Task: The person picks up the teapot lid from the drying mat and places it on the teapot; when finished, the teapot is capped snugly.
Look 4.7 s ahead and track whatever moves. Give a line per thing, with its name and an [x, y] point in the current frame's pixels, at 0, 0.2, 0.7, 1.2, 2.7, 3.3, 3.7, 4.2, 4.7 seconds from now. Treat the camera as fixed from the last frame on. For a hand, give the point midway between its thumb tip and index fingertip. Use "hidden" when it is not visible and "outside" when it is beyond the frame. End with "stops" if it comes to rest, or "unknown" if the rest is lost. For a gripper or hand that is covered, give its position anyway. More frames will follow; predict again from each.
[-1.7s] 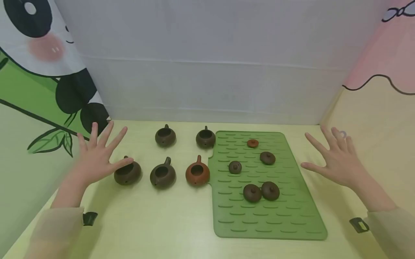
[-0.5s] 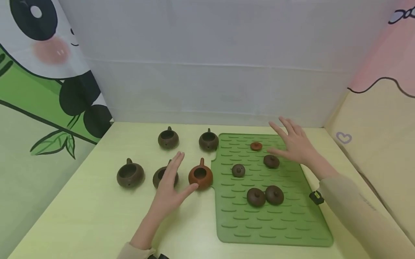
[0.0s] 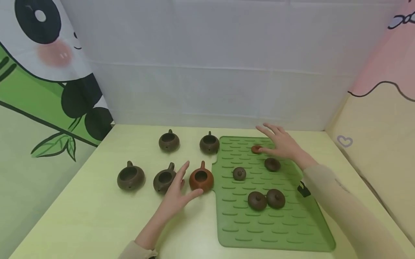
small red clay teapot lid: [256, 149] [256, 149] [256, 149] [256, 149] [255, 145] [236, 145] [219, 152] [203, 164] [201, 171]
right hand: [252, 139] [250, 140] [249, 143] [251, 141] [250, 143] [231, 143] [214, 151] [198, 164] [195, 170]

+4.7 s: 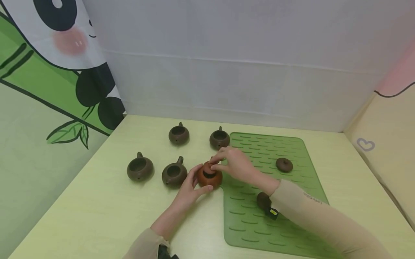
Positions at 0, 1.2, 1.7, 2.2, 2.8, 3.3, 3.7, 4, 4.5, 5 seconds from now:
small red clay teapot lid: [210, 168] [209, 172] [210, 173] [209, 173] [207, 177] stops
left hand: [201, 174] [194, 166] [163, 161] [164, 172] [163, 174] stops
right hand: [204, 166] [204, 171] [204, 170] [204, 170] [207, 165] [226, 153] [244, 154] [247, 163] [242, 173] [241, 175]

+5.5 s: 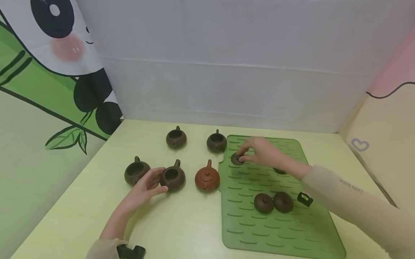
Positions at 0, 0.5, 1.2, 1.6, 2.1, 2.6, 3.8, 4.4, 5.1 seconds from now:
small gray-brown teapot lid: [237, 159] [208, 139] [172, 149] [171, 161] [171, 172] stops
left hand: [161, 177] [161, 177] [161, 177] [161, 177] [161, 177] [160, 177] [127, 169] stops
right hand: [232, 159] [204, 139] [169, 147] [167, 159] [167, 170] [166, 173] [166, 173] [166, 173] [192, 146]

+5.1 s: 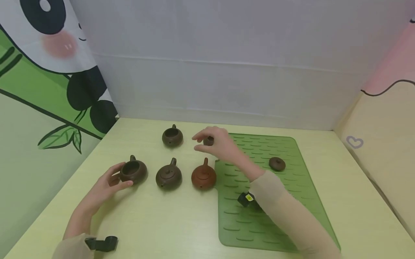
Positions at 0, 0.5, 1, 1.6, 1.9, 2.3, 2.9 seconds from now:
dark brown teapot lid: [277, 164] [277, 164] [277, 164] [277, 164] [278, 163] [272, 151] [216, 130]
right hand: [188, 145] [234, 136] [261, 144] [271, 160] [272, 160] [265, 147] [211, 127]

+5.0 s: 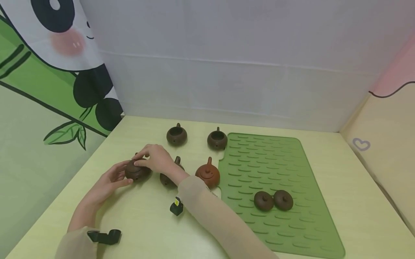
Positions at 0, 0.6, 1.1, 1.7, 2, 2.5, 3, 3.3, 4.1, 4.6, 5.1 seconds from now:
left hand: [127, 169] [125, 169] [117, 166] [123, 154] [128, 151] [134, 144] [152, 133] [161, 127] [171, 127] [169, 133] [169, 133]
right hand: [128, 161] [129, 161] [128, 161] [155, 148] [188, 149] [240, 170] [255, 187] [258, 192] [260, 197] stops

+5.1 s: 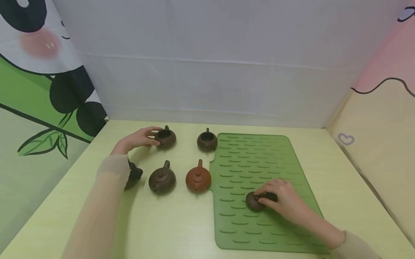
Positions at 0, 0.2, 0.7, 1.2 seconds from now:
dark brown teapot lid: [255, 201] [253, 199] [229, 159] [182, 121]
right hand: [250, 197] [247, 194] [224, 156] [178, 119]

